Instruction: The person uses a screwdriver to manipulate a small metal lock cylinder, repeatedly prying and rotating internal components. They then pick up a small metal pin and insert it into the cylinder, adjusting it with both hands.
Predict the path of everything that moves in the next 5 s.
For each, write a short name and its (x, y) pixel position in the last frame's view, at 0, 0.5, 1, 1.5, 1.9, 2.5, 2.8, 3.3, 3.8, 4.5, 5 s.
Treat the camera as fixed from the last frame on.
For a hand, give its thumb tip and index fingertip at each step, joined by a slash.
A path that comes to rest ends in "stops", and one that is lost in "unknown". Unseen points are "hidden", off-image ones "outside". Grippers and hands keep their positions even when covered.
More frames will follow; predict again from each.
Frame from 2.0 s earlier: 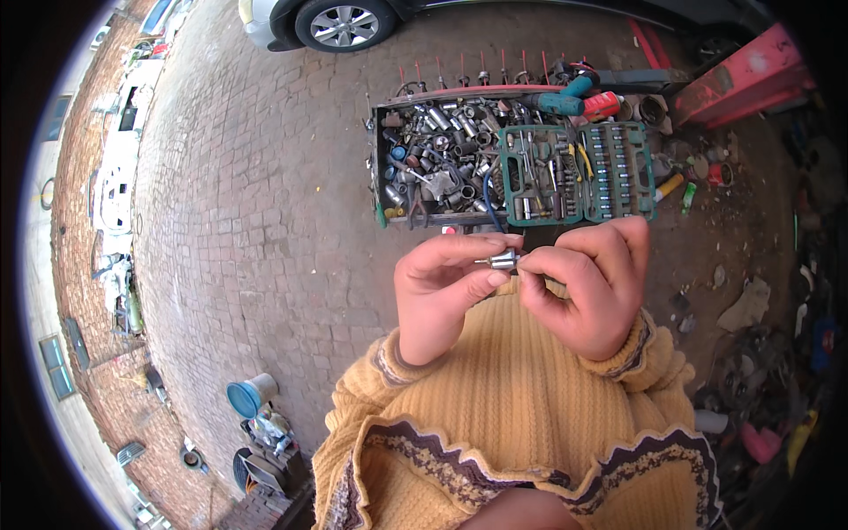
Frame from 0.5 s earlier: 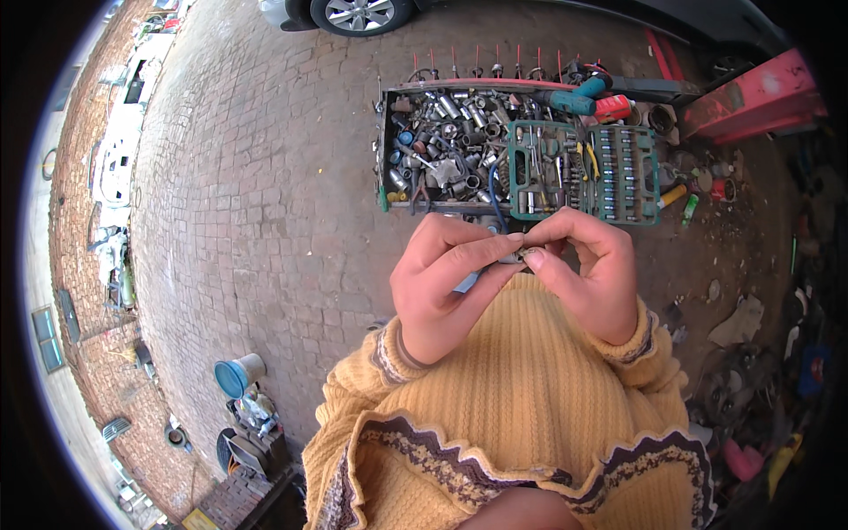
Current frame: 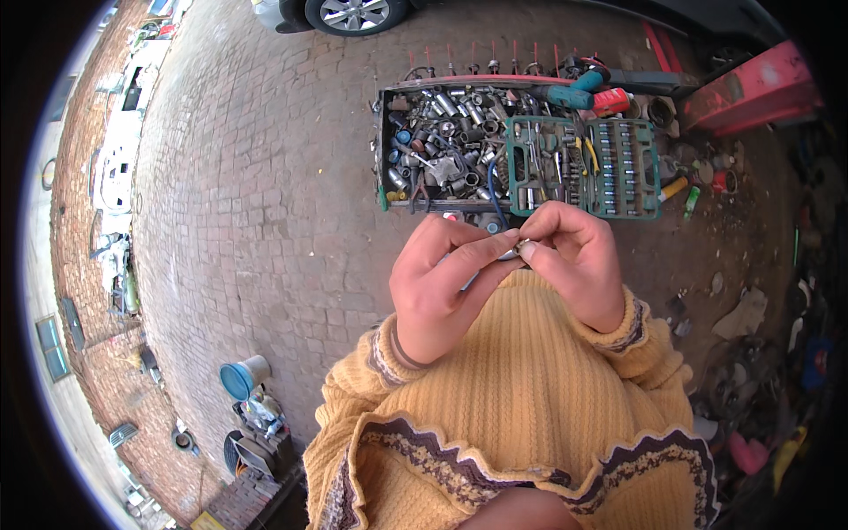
small metal cylinder with shaft: (513, 252) (511, 249) (507, 242) (478, 240) (473, 238) (500, 248) (498, 248) (496, 247) (500, 248) (503, 246) (510, 249)
black and yellow handled screwdriver: (541, 176) (541, 176) (541, 176) (541, 176) (548, 173) (575, 266) (548, 279) (544, 280) (567, 281) (549, 275) (542, 274)
left hand: (510, 266)/(507, 235) (510, 265)/(506, 231) (508, 258)/(503, 228) (480, 258)/(474, 228) (476, 254)/(469, 225) (496, 266)/(490, 232) (496, 266)/(487, 233) (495, 264)/(486, 233) (498, 263)/(497, 229) (500, 264)/(499, 229) (506, 269)/(507, 236)
right hand: (522, 246)/(522, 242) (527, 248)/(524, 244) (569, 203)/(562, 195) (539, 190)/(548, 184) (553, 181)/(555, 179) (617, 274)/(611, 247) (598, 283)/(594, 255) (599, 280)/(594, 253) (610, 284)/(608, 253) (602, 280)/(591, 249) (583, 287)/(571, 257)

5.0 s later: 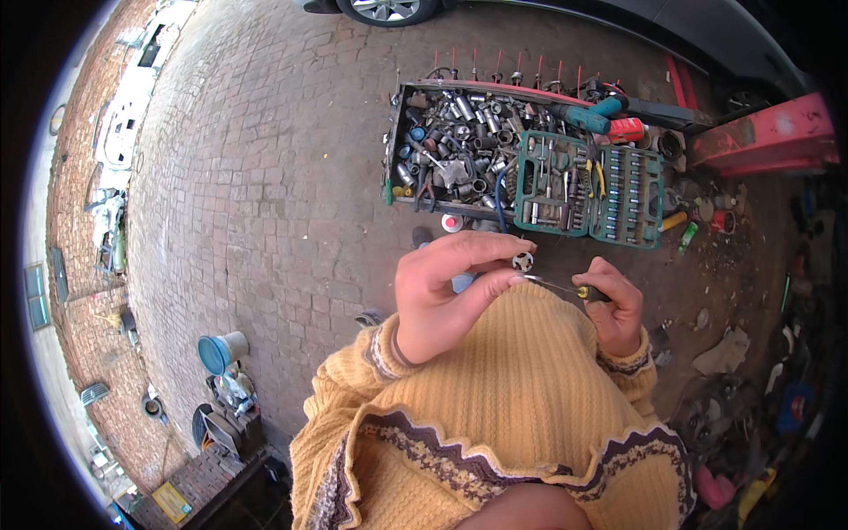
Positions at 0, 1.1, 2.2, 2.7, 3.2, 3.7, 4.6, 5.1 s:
small metal cylinder with shaft: (522, 261) (517, 262) (508, 273) (507, 275) (501, 262) (519, 276) (513, 288) (514, 293)
black and yellow handled screwdriver: (571, 290) (583, 304) (602, 329) (596, 323) (599, 318) (618, 330) (598, 350) (595, 354)
left hand: (515, 280)/(522, 248) (514, 277)/(510, 245) (509, 290)/(495, 265) (507, 291)/(492, 269) (501, 278)/(485, 256) (517, 294)/(511, 265) (510, 304)/(504, 276) (512, 308)/(506, 284)
right hand: (582, 306)/(574, 276) (595, 311)/(600, 282) (610, 328)/(615, 301) (603, 325)/(607, 293) (616, 319)/(605, 296) (617, 331)/(622, 299) (608, 336)/(613, 304) (603, 337)/(605, 305)

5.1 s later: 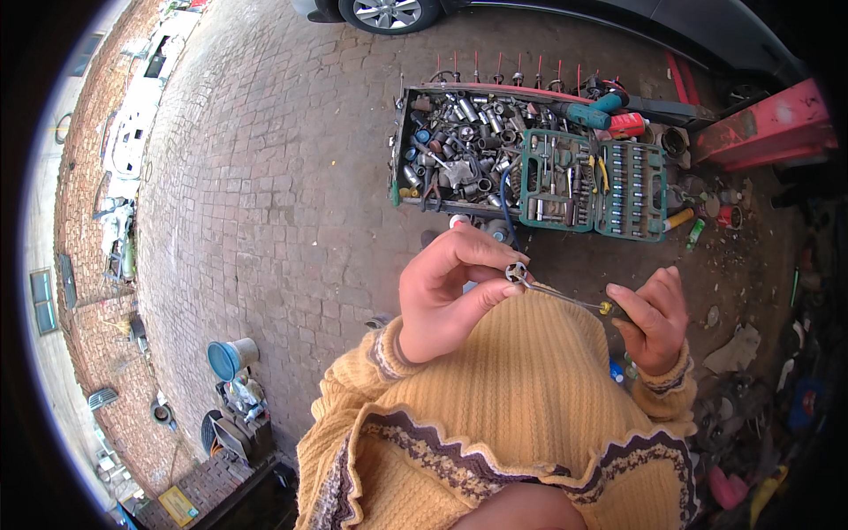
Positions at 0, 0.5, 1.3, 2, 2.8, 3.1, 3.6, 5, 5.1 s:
small metal cylinder with shaft: (515, 273) (515, 265) (516, 256) (502, 263) (495, 273) (520, 286) (504, 279) (475, 282) (475, 281)
black and yellow handled screwdriver: (590, 305) (596, 305) (601, 302) (583, 301) (572, 292) (571, 299) (589, 307) (576, 313) (573, 313)
left hand: (514, 288)/(507, 264) (514, 282)/(505, 257) (521, 278)/(504, 246) (513, 283)/(497, 252) (509, 293)/(491, 264) (523, 304)/(516, 273) (516, 296)/(499, 274) (492, 307)/(465, 266) (495, 308)/(464, 267)
right hand: (608, 321)/(608, 287) (613, 320)/(617, 288) (618, 317)/(621, 281) (617, 312)/(608, 288) (596, 320)/(589, 284) (595, 322)/(581, 288) (611, 327)/(609, 287) (601, 328)/(597, 296) (600, 324)/(595, 294)

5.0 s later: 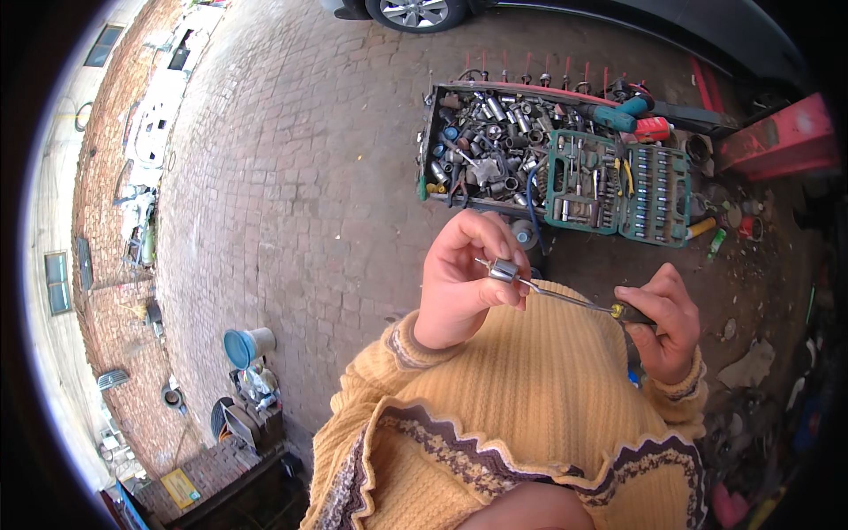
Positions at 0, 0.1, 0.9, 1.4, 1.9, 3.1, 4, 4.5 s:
small metal cylinder with shaft: (504, 270) (504, 270) (501, 247) (479, 232) (529, 220) (529, 219) (541, 239) (540, 235)
black and yellow handled screwdriver: (600, 309) (598, 308) (582, 292) (629, 240) (587, 196) (580, 185) stops
thin bent metal wire: hidden hidden hidden hidden hidden hidden (582, 272) (572, 241)
left hand: (520, 296)/(495, 255) (523, 297)/(493, 256) (521, 264)/(486, 238) (506, 236)/(470, 228) (527, 235)/(527, 210) (527, 235)/(524, 212) (544, 253)/(542, 225) (542, 251)/(538, 221)
right hand: (624, 325)/(621, 292) (622, 321)/(620, 290) (619, 307)/(608, 287) (635, 272)/(646, 244) (593, 221)/(595, 200) (550, 224)/(561, 221) (595, 264)/(596, 263) (591, 237)/(588, 233)

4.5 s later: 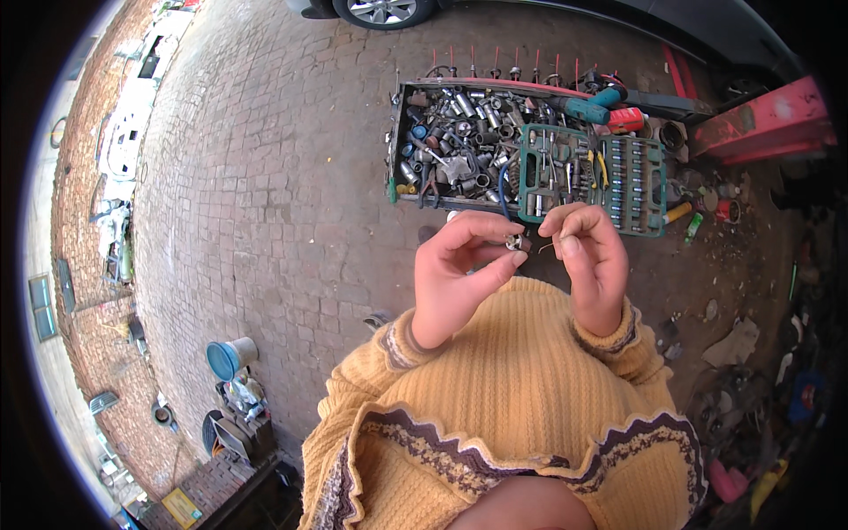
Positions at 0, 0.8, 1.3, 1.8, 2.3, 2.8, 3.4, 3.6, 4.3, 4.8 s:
small metal cylinder with shaft: (514, 241) (494, 235) (486, 240) (505, 246) (515, 251) (521, 269) (519, 256) (516, 248) (515, 244) (512, 236)
thin bent metal wire: (547, 246) (572, 177) hidden hidden hidden hidden hidden hidden hidden hidden
left hand: (517, 257)/(511, 226) (479, 240)/(492, 218) (457, 235)/(484, 234) (480, 241)/(498, 237) (510, 280)/(504, 238) (512, 283)/(521, 250) (506, 272)/(514, 239) (511, 267)/(509, 231) (517, 265)/(509, 227) (507, 246)/(509, 218)
right hand: (566, 242)/(563, 237) (570, 180)/(575, 181) (570, 166)/(581, 172) (534, 256)/(537, 231) (528, 243)/(525, 234) (522, 249)/(515, 247) (530, 244)/(525, 236) (511, 246)/(495, 237) (503, 260)/(486, 247) (532, 231)/(525, 217)

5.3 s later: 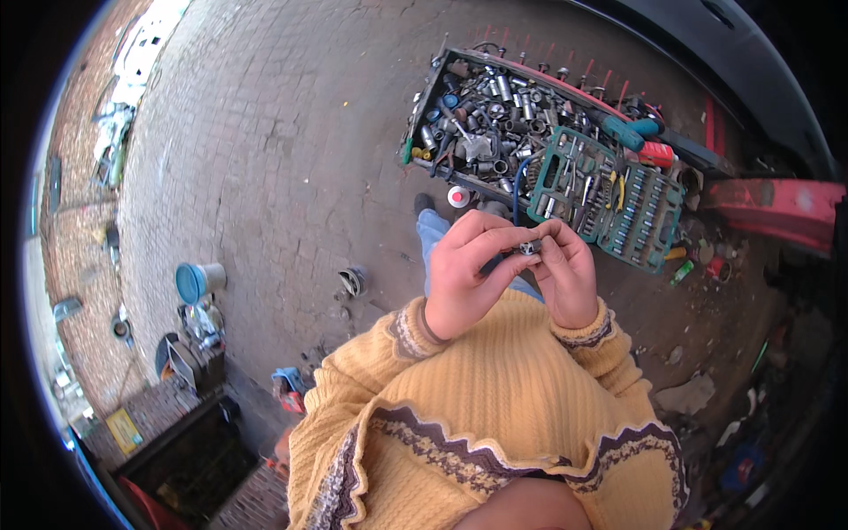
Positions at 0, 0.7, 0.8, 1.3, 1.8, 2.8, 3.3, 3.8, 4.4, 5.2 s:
small metal cylinder with shaft: (527, 248) (403, 289) (381, 303) (356, 303) hidden hidden hidden hidden hidden hidden
left hand: (526, 261)/(531, 233) (405, 292)/(401, 287) (378, 307)/(379, 302) (353, 304)/(354, 304) (389, 310)/(400, 310) (544, 393)/(569, 386) (437, 113)/(446, 123) (459, 103)/(450, 107) (557, 182)/(540, 184) (540, 185)/(540, 189)
right hand: (545, 237)/(535, 232) (442, 275)/(438, 276) (429, 284)/(425, 287) (430, 312)/(430, 315) (424, 277)/(425, 279) (629, 116)/(617, 112) (512, 238)/(528, 201) (508, 335)/(489, 297) (627, 211)/(598, 210) (587, 211)/(569, 213)

